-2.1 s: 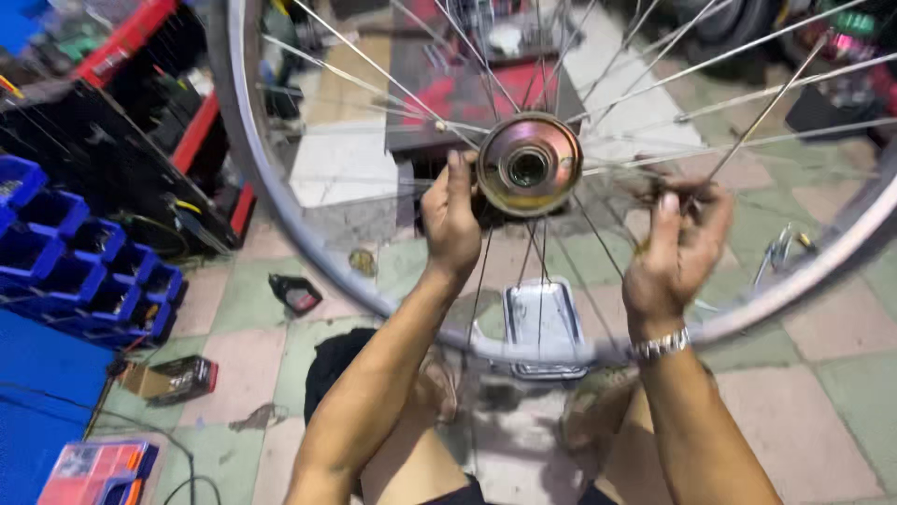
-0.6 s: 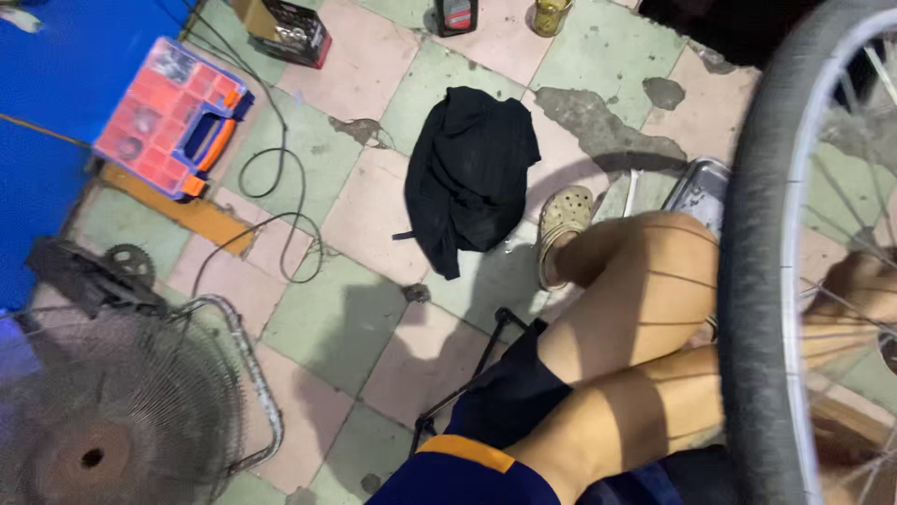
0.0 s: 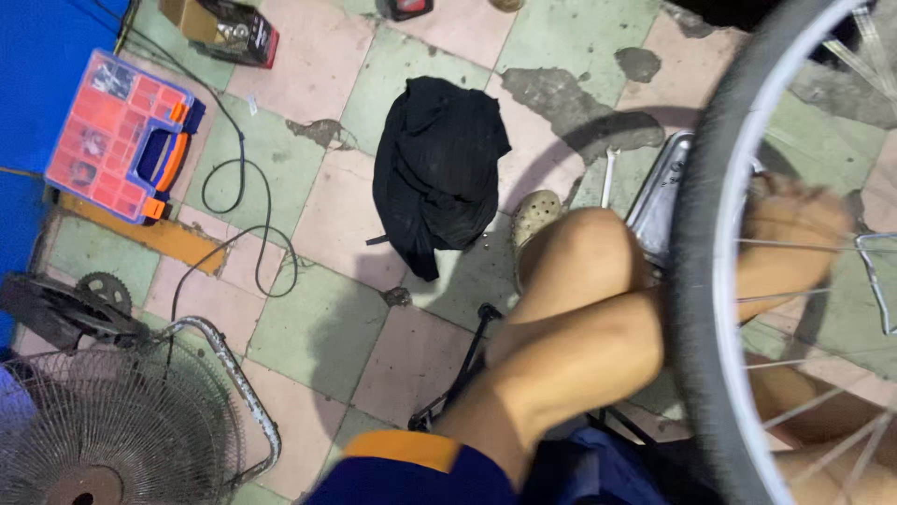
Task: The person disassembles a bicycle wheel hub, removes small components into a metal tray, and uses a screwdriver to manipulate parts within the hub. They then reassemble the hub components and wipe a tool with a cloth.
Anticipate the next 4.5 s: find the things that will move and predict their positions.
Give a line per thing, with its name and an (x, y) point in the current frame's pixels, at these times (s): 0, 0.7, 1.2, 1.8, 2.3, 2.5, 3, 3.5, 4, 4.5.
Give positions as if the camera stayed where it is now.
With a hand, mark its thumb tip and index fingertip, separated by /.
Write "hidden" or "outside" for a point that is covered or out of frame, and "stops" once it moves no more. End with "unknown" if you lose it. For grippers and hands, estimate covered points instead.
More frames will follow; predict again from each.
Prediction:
bicycle wheel: (799, 281) (832, 292) (719, 275) (719, 275) (722, 283) (726, 287) (733, 314) (736, 326) (725, 307) (728, 305)
yellow-handled screwdriver: hidden (885, 402) outside outside outside outside outside (891, 468) outside (872, 349)
left hand: (882, 303)/outside (712, 330)/(714, 247) (648, 310)/(643, 252) (648, 314)/(643, 254) (652, 319)/(646, 257) (653, 324)/(650, 262) (653, 353)/(648, 291) (657, 364)/(662, 301) (653, 348)/(646, 284) (660, 368)/(644, 285)
right hand: (858, 322)/(848, 322) (814, 386)/(803, 382) (829, 414)/(815, 401) (888, 334)/(870, 323) (873, 303)/(866, 321) outside outside (824, 426)/(824, 423) (838, 405)/(850, 400) (848, 333)/(859, 345)

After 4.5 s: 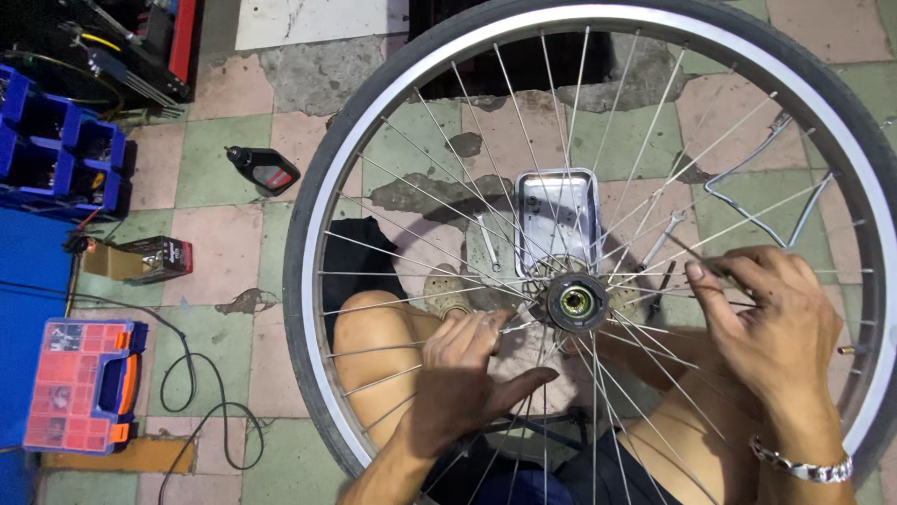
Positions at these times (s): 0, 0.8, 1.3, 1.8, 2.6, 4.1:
bicycle wheel: (573, 296) (551, 258) (572, 277) (577, 295) (587, 307) (561, 307)
yellow-handled screwdriver: (723, 274) (683, 332) (649, 373) (670, 278) (678, 354) (648, 346)
left hand: (551, 375)/(506, 310) (472, 301)/(486, 224) (489, 271)/(529, 228) (490, 261)/(555, 236) (517, 292)/(500, 317) (559, 236)/(508, 244)
right hand: (696, 270)/(717, 274) (662, 330)/(685, 331) (629, 385)/(642, 377) (652, 260)/(666, 273) (651, 300)/(692, 327) (618, 317)/(653, 298)

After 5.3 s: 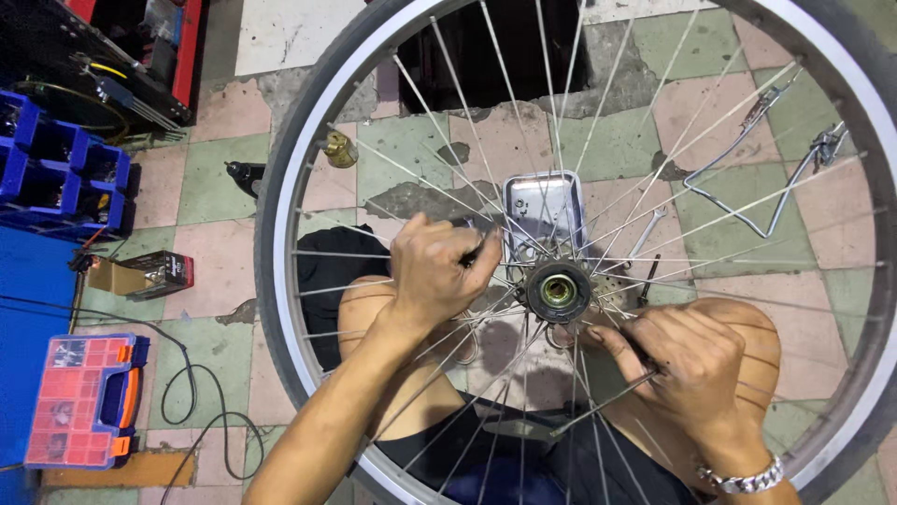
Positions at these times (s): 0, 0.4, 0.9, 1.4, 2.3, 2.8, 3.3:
bicycle wheel: (558, 288) (547, 287) (515, 289) (552, 296) (569, 295) (577, 270) (554, 296)
yellow-handled screwdriver: (624, 393) (603, 390) (626, 331) (656, 355) (633, 381) (646, 350) (869, 377)
left hand: (500, 234)/(476, 256) (503, 214)/(480, 243) (513, 205)/(473, 214) (505, 250)/(487, 248) (503, 316)/(484, 330) (502, 305)/(487, 301) outside/(518, 491)
right hand: (603, 331)/(636, 338) (582, 336)/(611, 355) (586, 315)/(617, 275) (611, 320)/(654, 317) (605, 339)/(640, 334) (624, 320)/(654, 302) (832, 377)/(840, 379)

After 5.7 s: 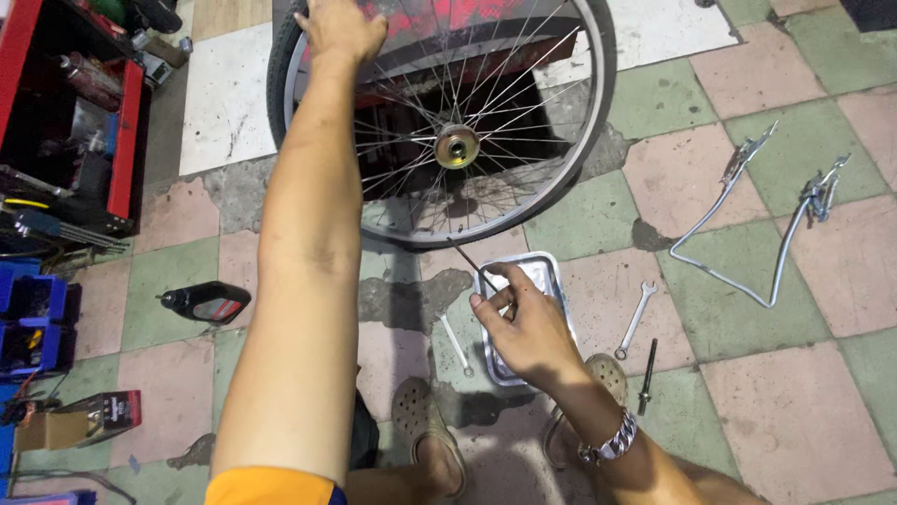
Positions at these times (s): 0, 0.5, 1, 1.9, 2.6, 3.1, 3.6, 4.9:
yellow-handled screwdriver: (479, 274) (618, 250) (581, 255) (602, 319) (614, 252) (595, 291) (595, 232) (550, 228)
metal tray: (526, 311) (526, 311) (526, 311) (526, 311) (526, 311) (525, 321) (532, 320) (421, 309)
right hand: (476, 302)/(492, 269) (594, 245)/(593, 214) (589, 260)/(580, 239) (616, 307)/(618, 304) (623, 253)/(636, 252) (612, 319)/(623, 321) (613, 256)/(627, 259) (618, 262)/(620, 258)

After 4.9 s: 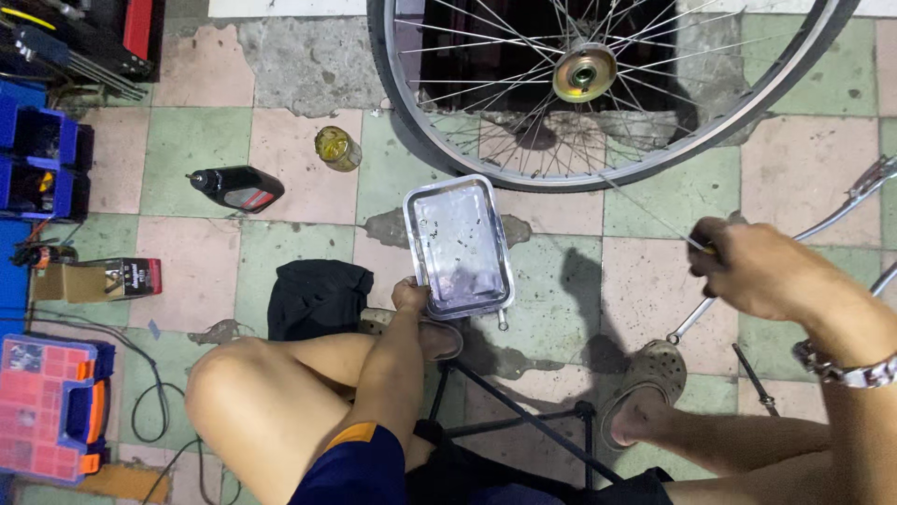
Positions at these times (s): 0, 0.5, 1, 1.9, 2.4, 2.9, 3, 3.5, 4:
yellow-handled screwdriver: (680, 236) (672, 243) (620, 268) (532, 294) (670, 312) (705, 308) (729, 323) stops
metal tray: (458, 245) (443, 238) (411, 220) (409, 212) stops
small silver wrench: (502, 317) (502, 317) (502, 317) (481, 279) (577, 281) (689, 311) (696, 317) stops
large silver wrench: (691, 318) (691, 318) (691, 318) (691, 318) (703, 298) (714, 303) (744, 307) stops
dark hub axle: (755, 380) (755, 380) (755, 380) (755, 380) (755, 380) (755, 380) (739, 382) (771, 393) (646, 260)
left hand: (435, 279)/(427, 274) (427, 279)/(417, 275) (393, 262)/(380, 263) (520, 295)/(505, 297) (569, 293)/(564, 303) (646, 328)/(644, 324) (622, 330)/(615, 322) (459, 336)/(454, 331) (318, 247)/(313, 247)
right hand: (707, 269)/(708, 263) (698, 264)/(708, 259) (635, 291)/(629, 280) (528, 320)/(532, 314) (641, 310)/(667, 318) (680, 344)/(712, 345) (696, 378)/(736, 388) (738, 418)/(755, 432) (688, 274)/(692, 291)

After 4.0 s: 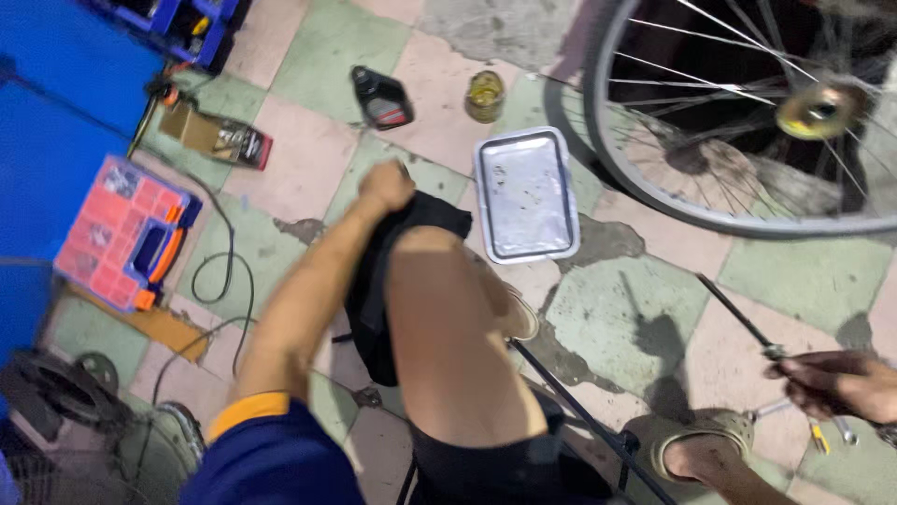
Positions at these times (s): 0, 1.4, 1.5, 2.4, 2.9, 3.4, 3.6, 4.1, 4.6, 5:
dark hub axle: (750, 327) (454, 197) (449, 198) (437, 234) (428, 202) (435, 188) (433, 192) (432, 195) (436, 192) (435, 206)
black cloth: (392, 274) (392, 274) (392, 274) (421, 270) (417, 275) stops
left hand: (413, 186)/(405, 184) (398, 257)/(415, 248) (421, 246)/(433, 237) (459, 294)/(461, 266) (450, 264)/(450, 255) (474, 269)/(472, 255) (468, 261)/(468, 252) (460, 262)/(463, 254) (466, 270)/(463, 269) (451, 266)/(452, 251)
right hand: (773, 358)/(768, 375) (494, 256)/(490, 258) (489, 258)/(486, 261) (493, 278)/(492, 294) (495, 268)/(479, 244) (497, 251)/(489, 230) (499, 249)/(488, 232) (489, 253)/(485, 238) (491, 257)/(486, 244) (493, 263)/(486, 272)

